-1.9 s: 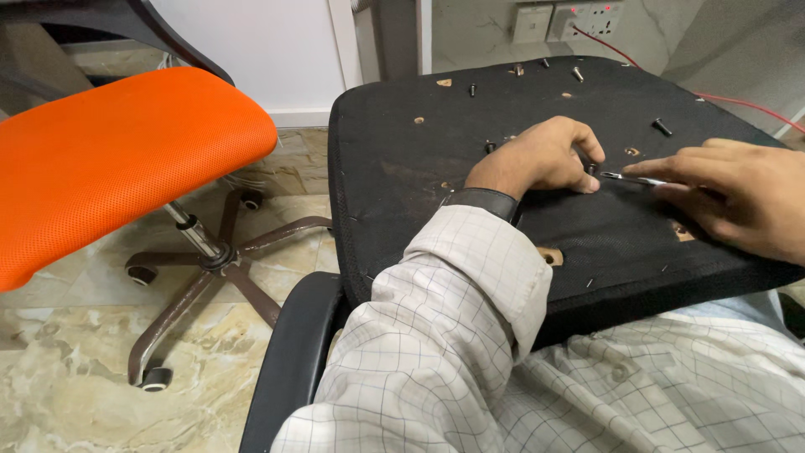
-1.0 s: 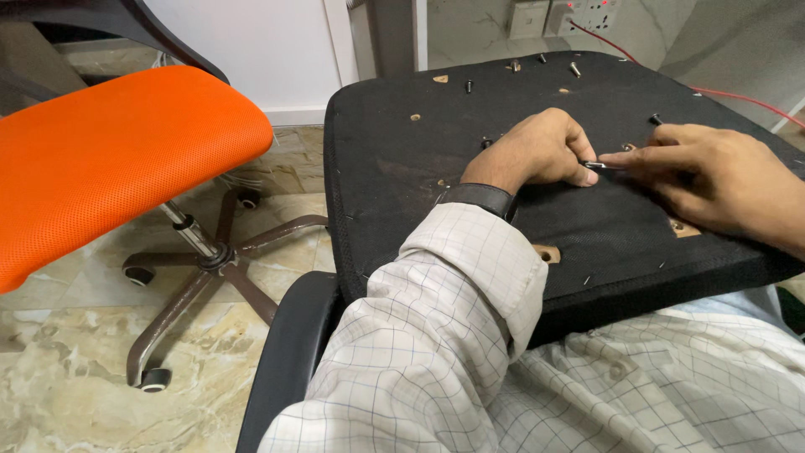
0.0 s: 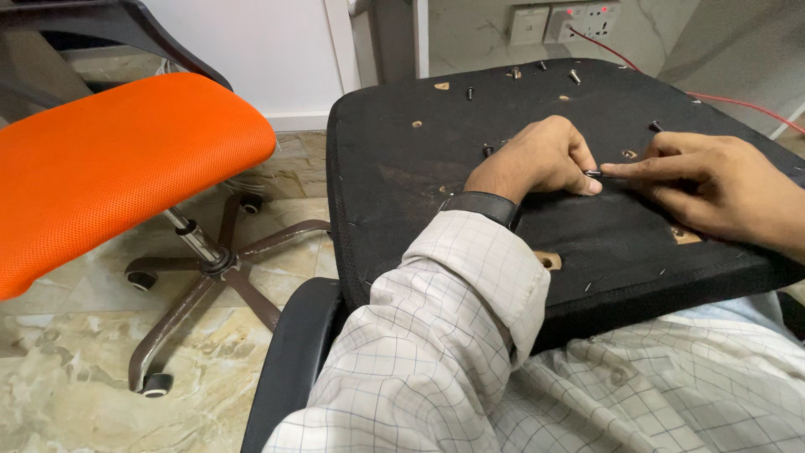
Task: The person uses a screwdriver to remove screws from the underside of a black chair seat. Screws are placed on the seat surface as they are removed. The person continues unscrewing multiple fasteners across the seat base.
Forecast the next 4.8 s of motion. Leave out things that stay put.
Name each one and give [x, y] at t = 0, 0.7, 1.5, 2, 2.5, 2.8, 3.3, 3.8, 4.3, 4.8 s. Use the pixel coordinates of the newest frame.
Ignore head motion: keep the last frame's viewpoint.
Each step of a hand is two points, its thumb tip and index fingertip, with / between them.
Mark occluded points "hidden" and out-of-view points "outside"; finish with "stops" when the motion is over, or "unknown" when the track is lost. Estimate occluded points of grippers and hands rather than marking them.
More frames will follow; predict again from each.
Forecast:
screwdriver with dark handle: [677, 184] [670, 182] [677, 187] [675, 186] [674, 185] [675, 185] [688, 181] [727, 162] [751, 139] [738, 143]
black screw: [589, 175] hidden hidden hidden hidden hidden hidden [655, 150] [654, 161] [654, 161]
left hand: [597, 191]/[590, 173] [595, 192]/[588, 174] [601, 189]/[601, 175] [604, 190]/[603, 176] [606, 187]/[605, 170] [604, 189]/[602, 168] [627, 186]/[622, 166] [671, 169]/[660, 155] [505, 143]/[500, 110] [471, 146]/[468, 129]
right hand: [636, 197]/[607, 169] [637, 194]/[622, 174] [634, 200]/[612, 176] [632, 199]/[612, 172] [632, 194]/[614, 169] [644, 197]/[619, 167] [651, 190]/[638, 169] [674, 153]/[684, 150] [706, 129]/[705, 127] [692, 132]/[689, 132]

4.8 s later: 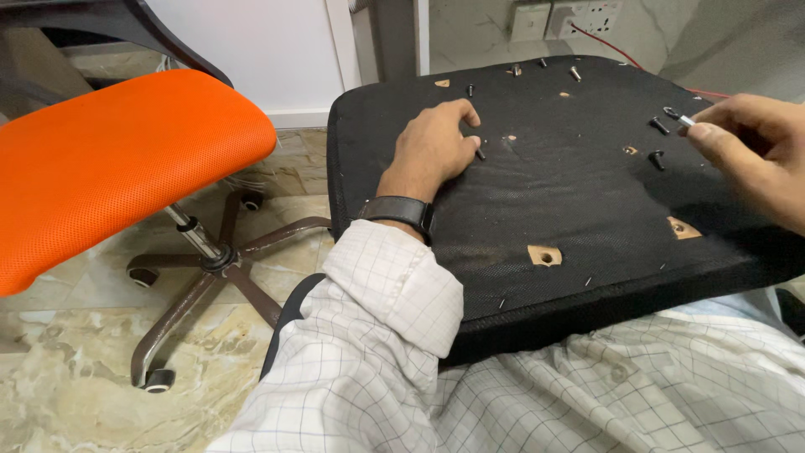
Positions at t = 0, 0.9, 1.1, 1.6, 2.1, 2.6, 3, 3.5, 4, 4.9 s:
screwdriver with dark handle: [745, 142] [623, 189] [631, 199] [639, 197] [649, 201] stops
black screw: [479, 152] [531, 183] [544, 191] stops
left hand: [474, 145]/[471, 128] [538, 204]/[532, 182] [547, 210]/[540, 191] [551, 212]/[544, 190] [551, 211]/[543, 194] [557, 216]/[552, 189] [559, 216]/[548, 195] [552, 215]/[558, 194] [549, 217]/[539, 193] [551, 216]/[553, 197]
right hand: [697, 131]/[694, 131] [584, 200]/[569, 176] [593, 217]/[569, 188] [636, 209]/[571, 186] [618, 217]/[576, 197] [613, 217]/[579, 196] [612, 220]/[575, 197] [608, 220]/[573, 197] [611, 221]/[577, 200] [609, 214]/[576, 189]

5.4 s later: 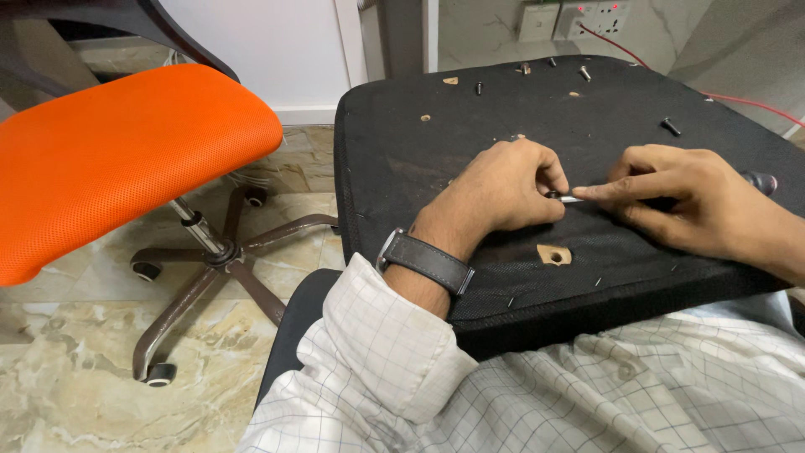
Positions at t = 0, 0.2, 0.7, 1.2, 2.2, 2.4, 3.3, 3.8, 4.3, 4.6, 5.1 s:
screwdriver with dark handle: [654, 201] [655, 205] [657, 205] [655, 201] [655, 201] [656, 200] [656, 202] [703, 151] [763, 117] [764, 112] [685, 154]
black screw: [553, 194] [555, 195] [556, 196] [555, 193] [554, 193] [555, 195] [560, 195] [625, 186] [691, 177] [731, 172] hidden
left hand: [552, 214]/[557, 195] [551, 215]/[556, 195] [552, 215]/[559, 194] [553, 212]/[559, 194] [552, 215]/[558, 193] [551, 215]/[558, 197] [553, 212]/[561, 194] [600, 198]/[609, 186] [717, 173]/[712, 143] [524, 88]/[524, 55] [509, 95]/[508, 77]
right hand: [614, 218]/[584, 197] [611, 222]/[578, 199] [614, 221]/[579, 198] [612, 214]/[590, 201] [615, 213]/[593, 196] [619, 212]/[593, 194] [616, 215]/[591, 198] [656, 154]/[645, 127] [738, 66]/[743, 35] [736, 61]/[745, 27] [656, 168]/[622, 136]

